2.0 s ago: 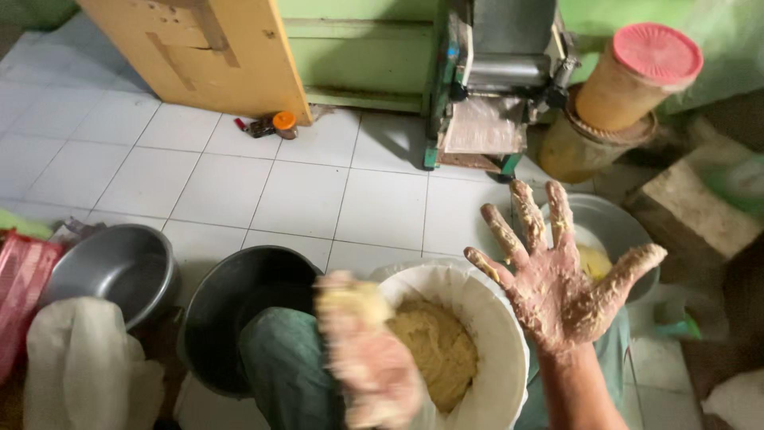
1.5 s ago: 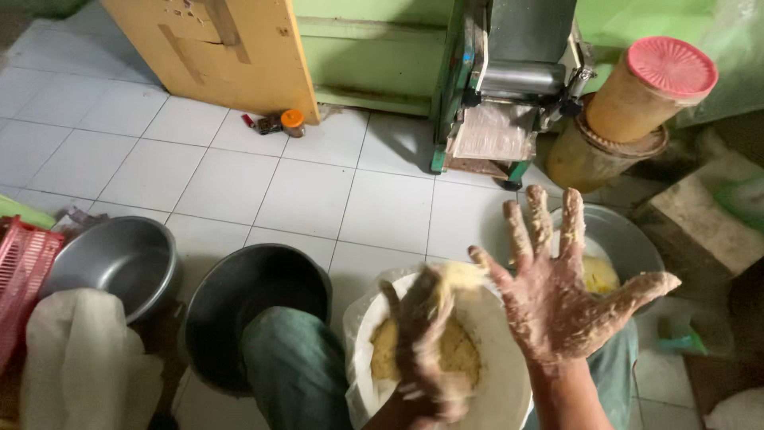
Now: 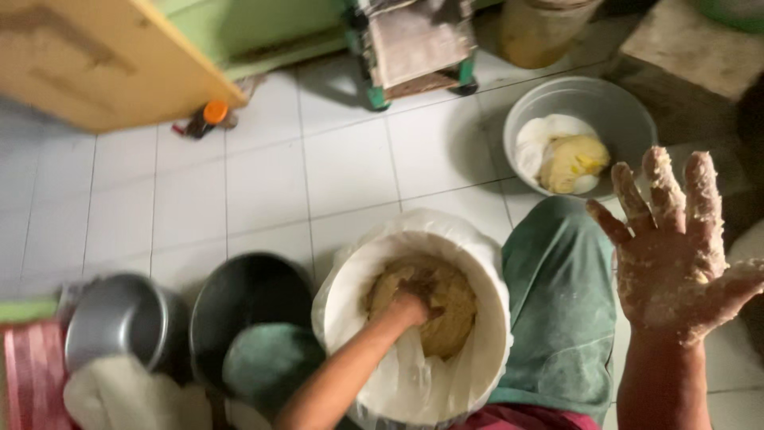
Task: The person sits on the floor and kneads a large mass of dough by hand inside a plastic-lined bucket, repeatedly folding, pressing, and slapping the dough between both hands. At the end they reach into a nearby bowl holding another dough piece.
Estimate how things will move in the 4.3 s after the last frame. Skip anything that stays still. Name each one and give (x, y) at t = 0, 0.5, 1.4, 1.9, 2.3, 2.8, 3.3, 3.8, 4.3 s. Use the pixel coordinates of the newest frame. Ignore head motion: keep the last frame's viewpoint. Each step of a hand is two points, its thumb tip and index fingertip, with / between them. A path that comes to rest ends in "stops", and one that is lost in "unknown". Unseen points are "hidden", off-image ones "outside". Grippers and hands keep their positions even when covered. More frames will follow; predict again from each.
left hand: (453, 313)/(430, 279) (450, 334)/(434, 287) (291, 374)/(331, 278) (331, 386)/(341, 286) (393, 371)/(349, 291) (260, 353)/(306, 278) (250, 360)/(299, 283) (225, 425)/(258, 304) outside/(273, 309)
right hand: outside/(698, 164) outside (472, 287)/(431, 283) (428, 361)/(423, 300) (422, 372)/(416, 290) (442, 368)/(451, 288) (428, 388)/(401, 332) (434, 386)/(412, 321) (434, 389)/(412, 343)

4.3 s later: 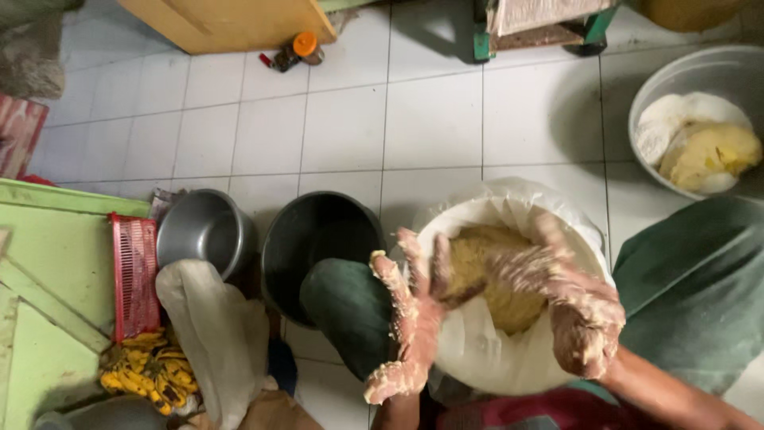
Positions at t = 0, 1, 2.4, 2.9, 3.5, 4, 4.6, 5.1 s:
small lump of yellow dough: hidden hidden (505, 208) (674, 196) (627, 199) (522, 211) (517, 249) (550, 234)
left hand: (361, 387)/(376, 247) (360, 251)/(425, 191) (439, 207)/(512, 143) (442, 259)/(500, 173) (393, 255)/(468, 209) (399, 252)/(467, 233) (405, 282)/(491, 235) (529, 323)/(528, 242)
right hand: (511, 363)/(495, 313) (505, 322)/(493, 281) (540, 287)/(536, 248) (705, 214)/(757, 170) (575, 265)/(600, 215) (528, 283)/(527, 235) (544, 288)/(535, 236) (560, 289)/(559, 236)

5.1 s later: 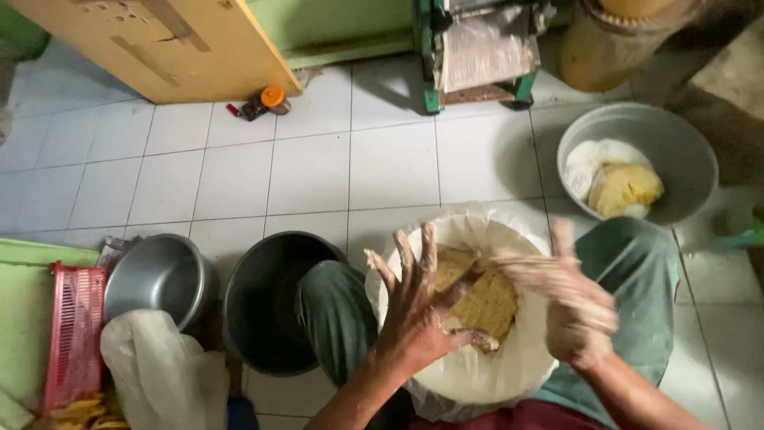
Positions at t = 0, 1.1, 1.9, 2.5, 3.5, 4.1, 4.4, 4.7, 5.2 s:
small lump of yellow dough: (499, 257) (541, 206) (486, 269) (470, 302) (471, 293) (497, 290) (466, 297) (378, 321) (396, 342)
left hand: (490, 343)/(481, 265) (475, 337)/(461, 256) (304, 312)/(357, 234) (432, 295)/(351, 241) (437, 304)/(336, 257) (419, 316)/(353, 253) (382, 324)/(351, 253) (352, 324)/(343, 244) (332, 326)/(328, 244)
right hand: (512, 305)/(507, 258) (605, 299)/(560, 232) (502, 361)/(489, 295) (505, 311)/(477, 299) (456, 302)/(465, 276) (478, 358)/(467, 295) (474, 400)/(447, 335) (425, 404)/(398, 341) (356, 359)/(338, 297)

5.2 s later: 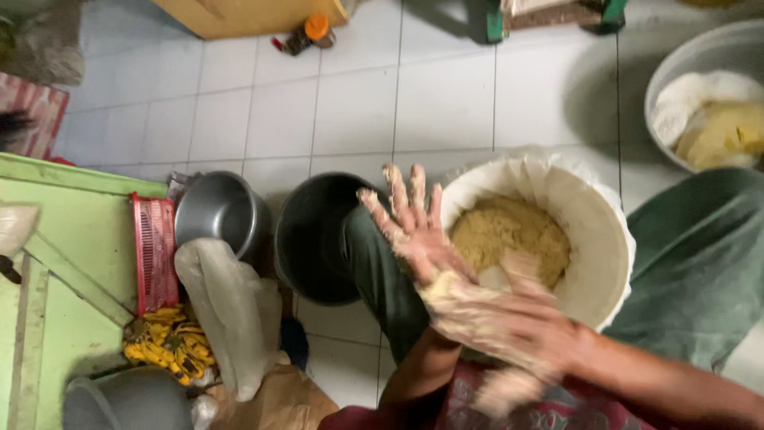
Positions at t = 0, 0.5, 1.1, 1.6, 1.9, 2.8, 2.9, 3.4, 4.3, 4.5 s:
small lump of yellow dough: (439, 287) (445, 277) (473, 241) (467, 201) (430, 196) hidden hidden hidden hidden hidden
left hand: (376, 266)/(374, 184) (338, 267)/(371, 178) (361, 282)/(420, 179) (371, 247)/(435, 195) (380, 237)/(453, 193) (355, 287)/(391, 221) (355, 289)/(391, 223) (543, 341)/(531, 234) (631, 360)/(593, 225) (634, 360)/(590, 222)
right hand: (398, 299)/(382, 238) (501, 364)/(490, 306) (497, 319)/(498, 277) (485, 305)/(468, 245) (470, 272)/(449, 221) (476, 272)/(478, 243) (477, 273)/(477, 240) (742, 182)/(564, 135) (745, 187)/(585, 104) (711, 185)/(563, 118)

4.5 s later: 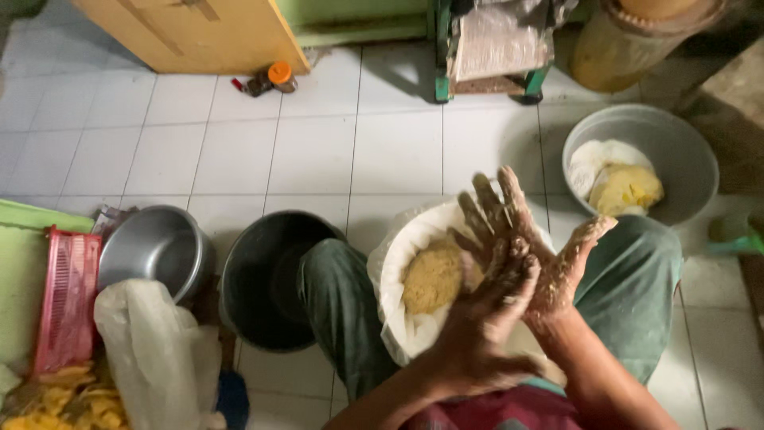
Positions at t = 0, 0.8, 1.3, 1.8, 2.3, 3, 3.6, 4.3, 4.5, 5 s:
left hand: (572, 381)/(529, 259) (525, 363)/(504, 274) (529, 365)/(493, 277) (515, 321)/(475, 242) (518, 320)/(486, 246) (481, 256)/(443, 205) (492, 333)/(472, 252) (491, 323)/(471, 251) (490, 337)/(463, 243) (528, 341)/(487, 253)
right hand: (614, 231)/(504, 172) (586, 248)/(489, 188) (457, 265)/(482, 185) (451, 252)/(462, 195) (446, 262)/(446, 208) (463, 283)/(454, 244) (541, 326)/(499, 231) (518, 321)/(496, 233) (557, 293)/(501, 221) (631, 264)/(507, 209)

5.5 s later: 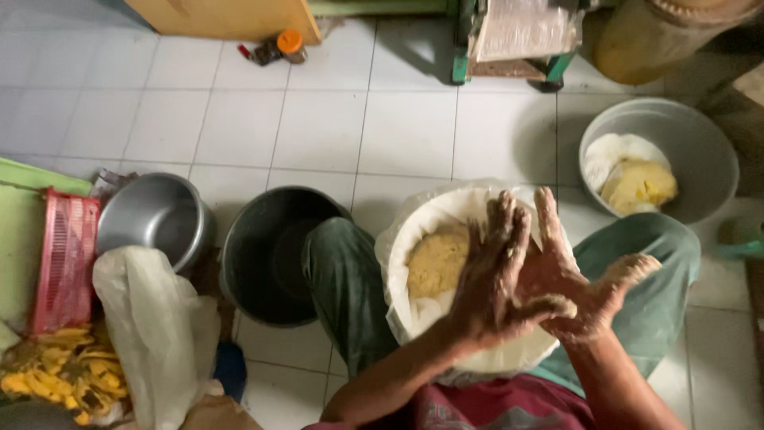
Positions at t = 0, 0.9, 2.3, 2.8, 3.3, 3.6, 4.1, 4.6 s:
left hand: (545, 296)/(507, 202) (449, 248)/(504, 209) (526, 298)/(508, 221) (524, 301)/(505, 220) (529, 300)/(507, 243) (518, 319)/(505, 221) (521, 292)/(512, 224) (566, 337)/(549, 240)
right hand: (672, 262)/(541, 197) (687, 294)/(584, 193) (656, 309)/(597, 187) (611, 299)/(577, 182) (553, 293)/(544, 190) (636, 291)/(562, 187) (555, 269)/(533, 198) (738, 270)/(620, 167)

